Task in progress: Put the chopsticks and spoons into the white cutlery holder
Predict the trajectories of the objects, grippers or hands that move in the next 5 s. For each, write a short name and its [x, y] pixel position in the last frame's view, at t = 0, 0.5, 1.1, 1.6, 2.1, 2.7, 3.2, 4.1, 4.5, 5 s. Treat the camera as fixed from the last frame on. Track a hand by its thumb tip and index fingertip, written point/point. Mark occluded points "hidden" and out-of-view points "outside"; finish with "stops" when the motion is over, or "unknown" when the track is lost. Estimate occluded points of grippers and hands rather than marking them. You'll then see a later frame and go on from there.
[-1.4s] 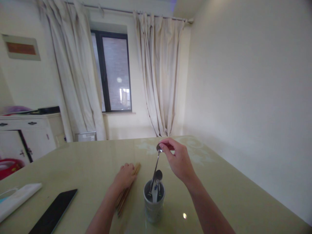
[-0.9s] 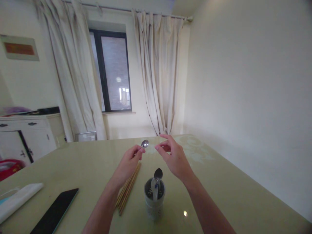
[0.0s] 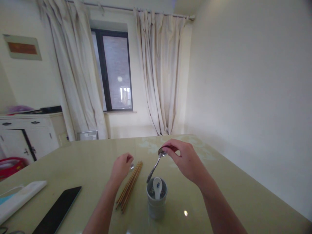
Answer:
wide metal spoon: [156, 165] [131, 158] [128, 173] hidden hidden hidden hidden hidden hidden hidden
white ceramic spoon: [157, 187] [157, 187] [157, 185] [149, 150] [131, 166] [131, 172] stops
left hand: [132, 158]/[133, 162] [135, 156]/[136, 162] [127, 165]/[128, 167] [149, 149]/[149, 156] [129, 165]/[128, 169] [139, 174]/[141, 175] [137, 182]/[138, 178] [134, 181]/[135, 177] [133, 182]/[135, 178] [134, 182]/[135, 182]
right hand: [163, 148]/[160, 151] [157, 158]/[158, 157] [163, 175]/[159, 180] [156, 153]/[155, 148] [160, 163]/[160, 159] [172, 174]/[165, 182] [168, 177]/[160, 180] [162, 194]/[158, 172] [162, 192]/[158, 173] [161, 190]/[157, 174]

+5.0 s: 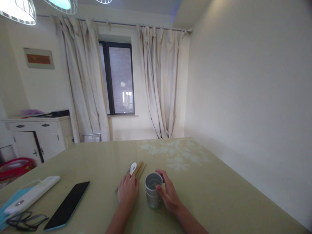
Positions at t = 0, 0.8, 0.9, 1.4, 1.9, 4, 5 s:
wooden chopstick: hidden [161, 170] [160, 169] [172, 164] [149, 170] hidden hidden
left hand: [135, 180]/[136, 181] [147, 179]/[153, 178] [146, 180]/[151, 175] [134, 180]/[136, 179] [140, 181]/[141, 183] [149, 172]/[158, 178] [134, 180]/[135, 181]
right hand: [158, 185]/[155, 172] [159, 169]/[156, 170] [162, 167]/[160, 168] [176, 160]/[173, 158] [163, 167]/[157, 170] [161, 169]/[159, 176] [164, 176]/[159, 170]

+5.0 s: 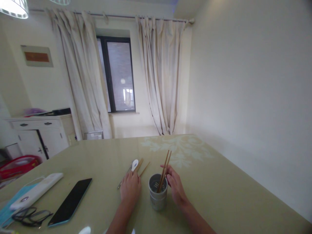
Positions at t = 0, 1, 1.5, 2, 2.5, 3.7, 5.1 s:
wooden chopstick: [142, 173] [151, 167] hidden hidden hidden hidden hidden
wooden chopstick: hidden hidden [161, 167] [182, 157] [153, 168] hidden hidden
left hand: [136, 177]/[137, 177] [148, 172]/[149, 174] [154, 180]/[158, 175] [135, 177]/[136, 172] [134, 176]/[134, 176] [150, 173]/[155, 170] [152, 176]/[154, 177]
right hand: [166, 173]/[161, 166] [167, 168]/[161, 169] [160, 167]/[158, 168] [186, 153]/[184, 152] [160, 166]/[159, 170] [196, 153]/[195, 155] [159, 168]/[159, 172]

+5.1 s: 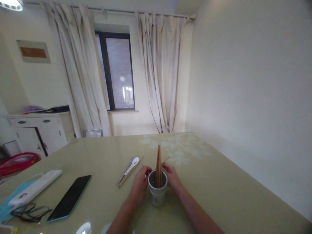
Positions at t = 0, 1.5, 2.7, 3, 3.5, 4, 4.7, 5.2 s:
wide metal spoon: [125, 172] [125, 172] [125, 172] [125, 172] [125, 172] [125, 172] [130, 168] [137, 158]
white ceramic spoon: [133, 164] [133, 164] [140, 167] [143, 170] [153, 169] [169, 160] [171, 159] [163, 172]
wooden chopstick: [155, 170] [163, 166] [163, 166] [163, 166] [163, 166] [163, 166] hidden hidden
wooden chopstick: [131, 172] [162, 163] [167, 165] [165, 165] [165, 161] stops
left hand: [152, 172]/[153, 174] [151, 173]/[154, 171] [133, 172]/[135, 173] [136, 174]/[138, 174] [150, 171]/[151, 173] [144, 167]/[146, 168] [128, 171]/[129, 172] [140, 160]/[139, 161]
right hand: [158, 165]/[159, 169] [162, 163]/[161, 167] [167, 162]/[167, 167] [166, 163]/[165, 170] [163, 164]/[163, 163] [172, 157]/[171, 159] [182, 159]/[182, 158] [171, 166]/[167, 164]

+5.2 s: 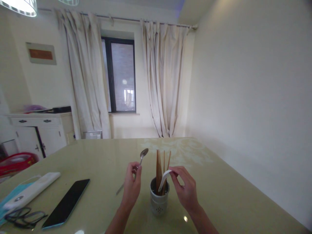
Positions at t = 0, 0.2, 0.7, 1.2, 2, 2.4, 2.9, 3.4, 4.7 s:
slender metal spoon: [123, 185] [123, 185] [123, 185] [123, 185] [131, 174] [146, 171] [166, 174] [180, 169] [206, 156]
wide metal spoon: [140, 163] [144, 162] [151, 168] [156, 170] [156, 181] stops
white ceramic spoon: [164, 178] [161, 183] [158, 187] [162, 190] [164, 192] [205, 166] stops
left hand: [140, 165]/[139, 165] [147, 167]/[145, 167] [154, 173]/[151, 164] [158, 177]/[155, 167] [130, 176]/[128, 174] [141, 175]/[142, 178] [151, 174]/[153, 174] [152, 175]/[153, 172] [161, 206]/[159, 176]
right hand: [172, 172]/[169, 170] [166, 176]/[164, 175] [163, 181]/[164, 185] [166, 184]/[167, 186] [167, 181]/[166, 184] [167, 168]/[164, 176] [174, 163]/[171, 167] [192, 161]/[189, 163] [160, 204]/[157, 172]

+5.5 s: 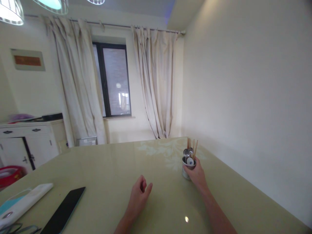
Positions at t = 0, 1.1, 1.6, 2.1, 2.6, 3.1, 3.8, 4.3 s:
white cutlery holder: [189, 169] [190, 169] [190, 169] [190, 167] [181, 169] [151, 188] [148, 193] [148, 195]
left hand: [153, 182]/[144, 188] [157, 198]/[154, 206] [154, 199]/[157, 204] [148, 184]/[141, 195] [149, 181]/[141, 192] [141, 173]/[146, 180] [143, 173]/[147, 179] [139, 170]/[149, 172]
right hand: [184, 164]/[190, 157] [140, 206]/[139, 189] [142, 201]/[139, 188] [183, 160]/[195, 155] [176, 168]/[184, 163] [144, 194]/[152, 179] [141, 196]/[150, 184] [161, 159]/[156, 161]

